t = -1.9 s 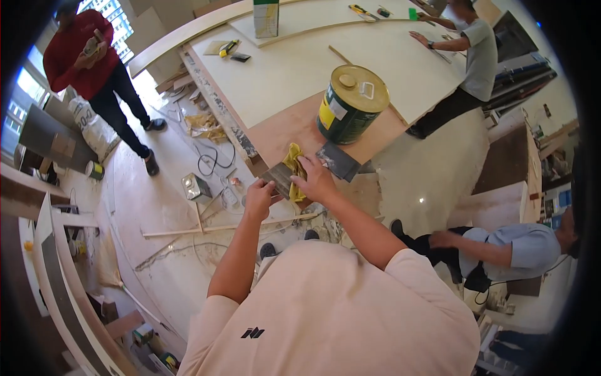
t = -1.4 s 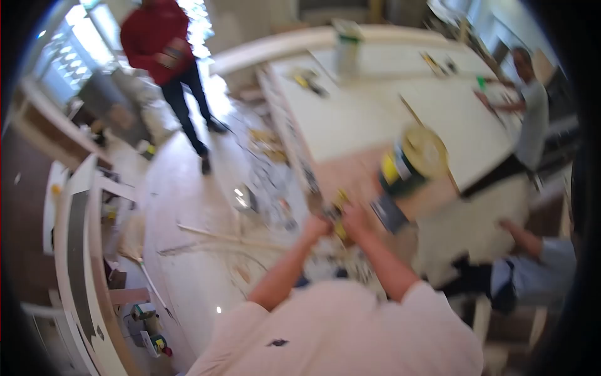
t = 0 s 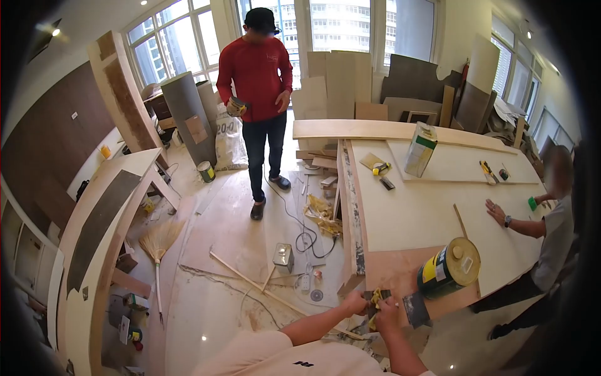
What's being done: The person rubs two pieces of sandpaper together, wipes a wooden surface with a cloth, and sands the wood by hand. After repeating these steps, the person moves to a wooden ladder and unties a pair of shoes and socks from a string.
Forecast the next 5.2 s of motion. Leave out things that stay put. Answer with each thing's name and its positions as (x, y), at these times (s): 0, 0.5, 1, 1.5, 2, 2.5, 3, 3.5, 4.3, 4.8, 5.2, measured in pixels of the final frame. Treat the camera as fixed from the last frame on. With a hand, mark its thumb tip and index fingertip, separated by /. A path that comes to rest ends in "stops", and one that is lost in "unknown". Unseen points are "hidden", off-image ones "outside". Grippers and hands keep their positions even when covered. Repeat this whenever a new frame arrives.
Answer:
yellow cloth: (377, 301) (383, 291) (382, 307) (391, 295) (381, 307) (410, 315) (407, 310) (392, 297) (393, 282) (397, 299) (388, 297)
thin dark square sheet: (370, 298) (373, 300) (378, 297) (373, 298) (378, 296) (380, 284) (375, 294) stops
right hand: (382, 305)/(380, 299) (388, 294)/(387, 290) (382, 315)/(380, 312) (387, 304)/(387, 301) (378, 317)/(376, 311) (413, 308)/(408, 304) (404, 306)/(404, 299) (391, 291)/(395, 283) (389, 289)/(389, 289) (392, 305)/(392, 304) (384, 306)/(384, 303)

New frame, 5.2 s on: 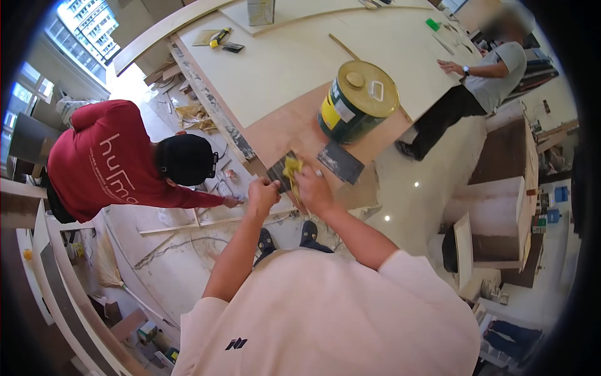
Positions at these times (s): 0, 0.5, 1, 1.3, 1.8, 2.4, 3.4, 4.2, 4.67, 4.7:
yellow cloth: (293, 171) (288, 150) (284, 175) (294, 168) (363, 188) (324, 162) (277, 122) stops
thin dark square sheet: (283, 172) (283, 174) (286, 166) (284, 170) (285, 161) (291, 175) (296, 180) (283, 183) stops
worn dark gray sandpaper pad: (340, 163) (340, 163) (340, 163) (340, 163) (340, 163) (340, 163) (339, 173) (296, 176) stops
left hand: (277, 179)/(274, 187) (278, 182)/(276, 188) (278, 179)/(275, 185) (278, 180)/(275, 185) (270, 175)/(269, 176) (281, 186)/(279, 187) (284, 188)/(282, 194) stops
right hand: (299, 181)/(297, 177) (293, 156)/(289, 153) (294, 186)/(292, 183) (303, 182)/(301, 178) (365, 181)/(362, 189) (328, 147)/(319, 152) (355, 164)/(329, 167) (287, 190)/(289, 169) stops

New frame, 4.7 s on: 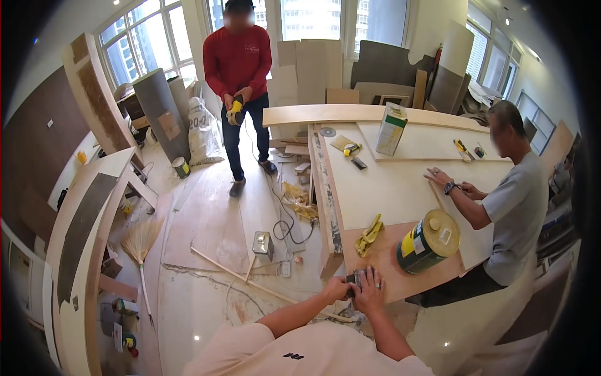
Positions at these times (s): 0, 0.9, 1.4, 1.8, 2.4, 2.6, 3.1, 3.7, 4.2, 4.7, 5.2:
worn dark gray sandpaper pad: (367, 279) (365, 277) (365, 277) (365, 277) (368, 281) (366, 283) (363, 291) (365, 289) (366, 287) (370, 288) (371, 289)
left hand: (353, 282)/(350, 286) (353, 282)/(350, 287) (353, 283)/(351, 288) (352, 283)/(351, 288) (353, 284)/(351, 289) (353, 282)/(351, 287) (355, 286)/(348, 291) (351, 297)/(345, 294) (345, 298)/(340, 296) (348, 287)/(347, 292) (354, 285)/(352, 289)
right hand: (354, 285)/(363, 273) (354, 285)/(359, 274) (354, 285)/(361, 273) (354, 285)/(361, 273) (355, 290)/(361, 276) (354, 291)/(361, 276) (348, 298)/(360, 282) unknown

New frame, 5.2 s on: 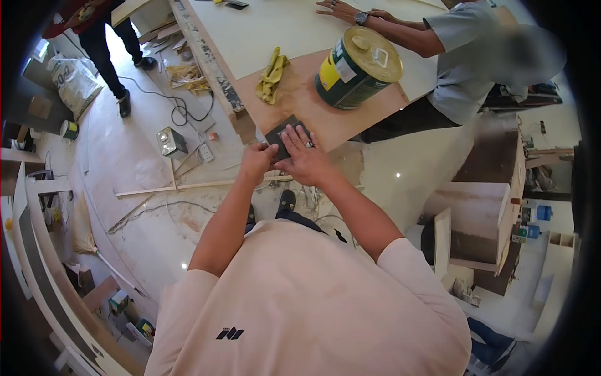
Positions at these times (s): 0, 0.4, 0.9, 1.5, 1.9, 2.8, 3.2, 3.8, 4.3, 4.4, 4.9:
worn dark gray sandpaper pad: (299, 143) (307, 147) (305, 128) (311, 129) (304, 124) (298, 128) (311, 149) (313, 143) (318, 143) (316, 141) (320, 143)
right hand: (278, 167)/(286, 134) (285, 167)/(293, 138) (283, 150)/(293, 124) (292, 150)/(300, 126) (285, 144)/(291, 118) (279, 158)/(285, 131) (290, 162)/(292, 137) (290, 165)/(299, 140) (300, 169)/(304, 144) stops

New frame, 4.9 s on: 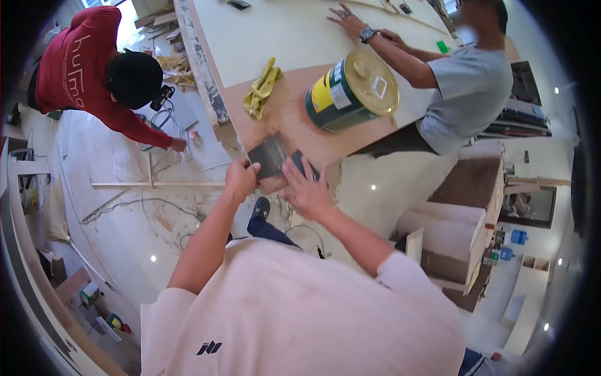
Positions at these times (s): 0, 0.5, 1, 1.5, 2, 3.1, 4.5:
worn dark gray sandpaper pad: (303, 167) (309, 152) (312, 147) (317, 161) (326, 178) (339, 149) (334, 169)
right hand: (280, 193)/(286, 166) (272, 167)/(279, 141) (262, 165)/(267, 139) (266, 183)/(273, 157) (281, 194)/(288, 167) (268, 163)/(278, 136) (286, 197)/(285, 168)

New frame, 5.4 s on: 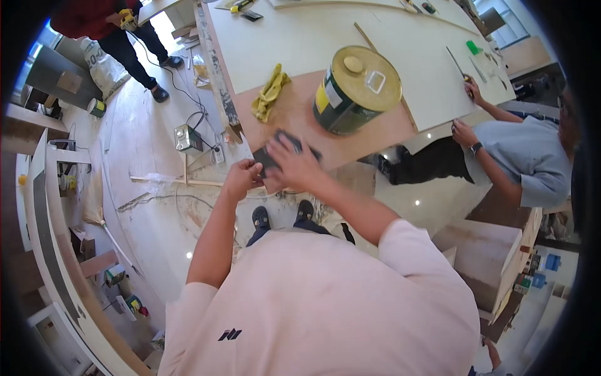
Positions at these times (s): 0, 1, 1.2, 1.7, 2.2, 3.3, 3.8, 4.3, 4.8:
yellow cloth: (269, 93) (269, 93) (266, 99) (262, 149) (288, 140) (295, 143) (295, 143) (297, 112) (283, 121)
thin dark square sheet: (268, 157) (218, 172) (198, 198) (184, 212) (216, 185) (224, 162) (224, 169) (214, 174) (194, 187)
worn dark gray sandpaper pad: (296, 148) (330, 175) (330, 175) (330, 175) (330, 175) (322, 157) (347, 142) stops
left hand: (260, 165)/(261, 166) (202, 179)/(203, 176) (183, 210)/(184, 208) (169, 222)/(169, 220) (196, 193)/(197, 191) (203, 174)/(202, 172) (204, 179)/(205, 177) (192, 186)/(195, 181) (174, 201)/(175, 197)
right hand: (271, 176)/(270, 151) (279, 123)/(286, 102) (264, 88)/(277, 70) (268, 157)/(268, 139) (293, 151)/(294, 135) (327, 174)/(345, 168) (323, 141)/(334, 130) (294, 128)/(299, 115) (281, 144)/(282, 127)

